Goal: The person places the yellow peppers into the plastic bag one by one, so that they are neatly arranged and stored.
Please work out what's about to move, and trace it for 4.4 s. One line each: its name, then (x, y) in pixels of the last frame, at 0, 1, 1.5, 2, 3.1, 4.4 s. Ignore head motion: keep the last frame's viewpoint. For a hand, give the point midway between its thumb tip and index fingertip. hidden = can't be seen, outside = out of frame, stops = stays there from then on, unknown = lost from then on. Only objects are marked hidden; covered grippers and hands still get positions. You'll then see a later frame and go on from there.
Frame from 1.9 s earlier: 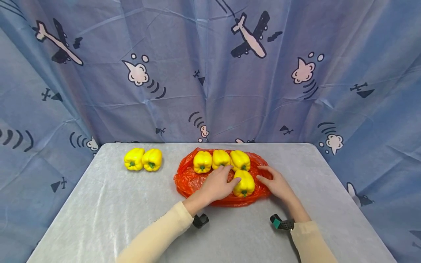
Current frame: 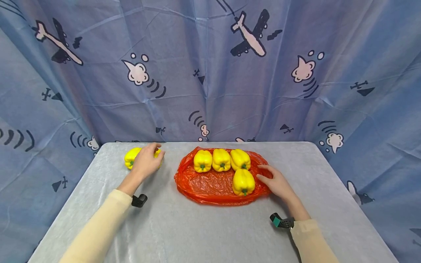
yellow bell pepper: (155, 158) (155, 159) (158, 160) (163, 160) (173, 160) (214, 175)
left hand: (170, 148) (162, 149) (168, 152) (174, 154) (182, 152) (223, 167)

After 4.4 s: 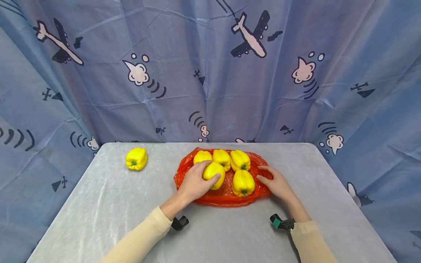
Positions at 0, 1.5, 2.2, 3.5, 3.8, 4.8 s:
yellow bell pepper: (214, 175) (222, 181) stops
left hand: (223, 167) (227, 170) (207, 163) (162, 148) (155, 147) (145, 150)

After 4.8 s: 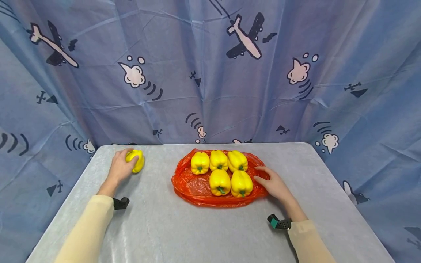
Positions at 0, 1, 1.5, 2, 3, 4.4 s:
yellow bell pepper: (135, 161) (138, 161) (151, 162) (162, 162) (185, 168) (198, 182)
left hand: (142, 152) (146, 154) (160, 154) (172, 154) (196, 161) (209, 174)

